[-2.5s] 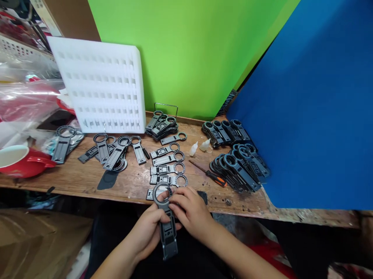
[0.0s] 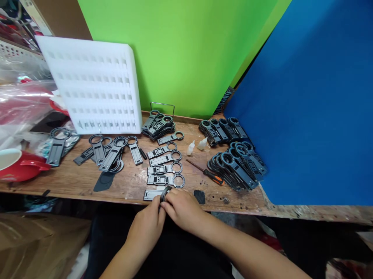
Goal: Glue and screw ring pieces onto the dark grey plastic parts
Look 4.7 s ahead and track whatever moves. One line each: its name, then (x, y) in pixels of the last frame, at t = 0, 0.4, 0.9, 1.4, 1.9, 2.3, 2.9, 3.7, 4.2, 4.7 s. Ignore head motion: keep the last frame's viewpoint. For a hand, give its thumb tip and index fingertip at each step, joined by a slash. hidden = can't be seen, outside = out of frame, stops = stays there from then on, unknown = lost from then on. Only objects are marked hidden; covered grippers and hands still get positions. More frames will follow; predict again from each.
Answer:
dark grey plastic part with ring end: (163, 198) (164, 203) (152, 228) (154, 225) (154, 211) (153, 212) (158, 211) stops
thin pale ring piece: hidden hidden (177, 193) (193, 181) stops
small white glue bottle: (191, 148) (191, 148) (191, 148) (191, 148) (191, 148) (189, 155) (186, 171) (183, 174) stops
left hand: (163, 206)/(164, 201) (163, 209)/(167, 203) (161, 203)/(164, 205) (161, 200)/(165, 201) (155, 196)/(163, 200) (157, 194)/(165, 202) stops
right hand: (162, 204)/(167, 205) (167, 207)/(170, 210) (181, 185)/(185, 192) (197, 176)/(197, 184) (199, 154)/(194, 152) unknown

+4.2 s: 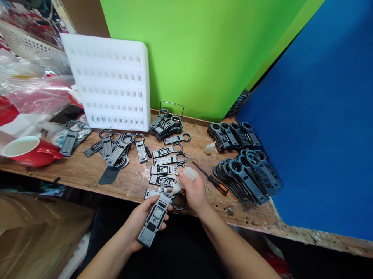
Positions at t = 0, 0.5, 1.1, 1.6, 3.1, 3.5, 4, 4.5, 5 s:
dark grey plastic part with ring end: (156, 215) (156, 215) (159, 220) (158, 223) (154, 218) (153, 218) (147, 212) (146, 207) (152, 207)
small white glue bottle: (185, 179) (185, 178) (182, 179) (182, 174) (191, 173) (193, 171) (197, 152) (200, 150) (200, 150)
left hand: (160, 195)/(168, 201) (160, 196)/(168, 201) (163, 199)/(172, 207) (164, 200)/(172, 209) (160, 199)/(168, 210) (160, 200)/(167, 207) (153, 204)/(155, 198) (150, 199)/(154, 195) (156, 196)/(160, 194)
right hand: (180, 172)/(179, 177) (179, 173)/(178, 178) (176, 173)/(176, 178) (177, 167)/(176, 174) (186, 168)/(184, 172) (192, 162)/(189, 168) (197, 151)/(196, 151) (208, 150)/(203, 152) (199, 181)/(198, 182)

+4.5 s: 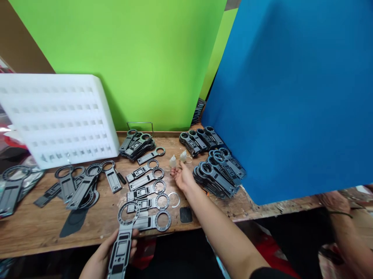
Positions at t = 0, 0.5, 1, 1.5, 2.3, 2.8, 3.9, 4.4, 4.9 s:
dark grey plastic part with ring end: (122, 245) (130, 241) (142, 243) (144, 254) (145, 254) (146, 248) (147, 247) (147, 253) (143, 255)
thin pale ring piece: (173, 200) (173, 201) (164, 202) (154, 220) (155, 218) (155, 216) (156, 215) (155, 219) (151, 219)
left hand: (125, 233)/(131, 226) (133, 226)/(138, 222) (147, 224)/(150, 221) (156, 229)/(158, 229) (157, 229)/(157, 229) (157, 222)/(156, 232) (157, 223)/(157, 232) (158, 224)/(158, 234) (154, 226)/(152, 236)
right hand: (180, 160)/(176, 163) (178, 193)/(178, 194) (173, 198)/(169, 198) (156, 217)/(151, 217) (154, 221)/(152, 219) (161, 207)/(155, 205) (158, 210)/(157, 213) (152, 211)/(154, 214) (147, 209)/(152, 216)

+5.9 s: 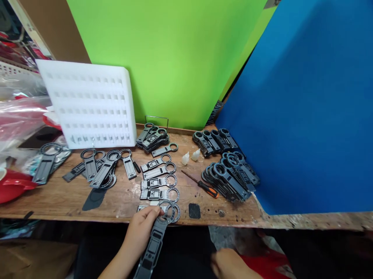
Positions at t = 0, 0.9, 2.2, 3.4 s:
dark grey plastic part with ring end: (156, 242) (150, 241) (155, 227) (148, 201)
thin pale ring piece: (166, 211) (157, 206) (153, 198) (137, 190)
left hand: (161, 203)/(164, 213) (152, 197)/(156, 203) (150, 198)/(155, 195) (136, 196)/(136, 193)
right hand: (210, 257)/(216, 271) (160, 195)/(165, 203) (159, 193)/(158, 198) (150, 216)/(149, 194)

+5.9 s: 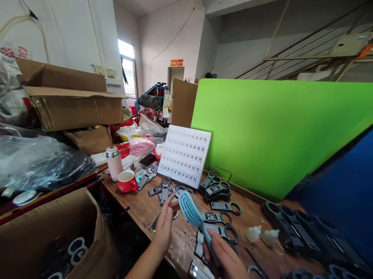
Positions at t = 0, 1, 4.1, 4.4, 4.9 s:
light blue slotted spatula: (196, 219) (147, 155) (157, 157) stops
left hand: (172, 208)/(175, 197) (165, 208)/(163, 198) (189, 233)/(188, 227) (192, 233)/(191, 227) outside/(215, 271)
right hand: (201, 225)/(193, 219) (146, 163)/(147, 157) (281, 221)/(287, 221) (279, 222)/(288, 220) (275, 266)/(267, 260)

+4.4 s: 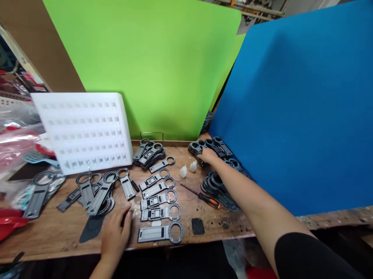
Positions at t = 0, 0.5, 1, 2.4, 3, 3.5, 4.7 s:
small white glue bottle: (183, 171) (183, 171) (183, 171) (179, 218) (179, 216) (178, 215) (188, 209)
left hand: (131, 213)/(131, 207) (157, 241)/(159, 223) (159, 239)/(162, 224) (160, 239)/(165, 224) stops
right hand: (198, 155)/(202, 150) (193, 192)/(190, 189) (191, 171)/(184, 171) (173, 214)/(175, 215) (172, 212)/(174, 216) (171, 211)/(172, 214) (183, 204)/(184, 209)

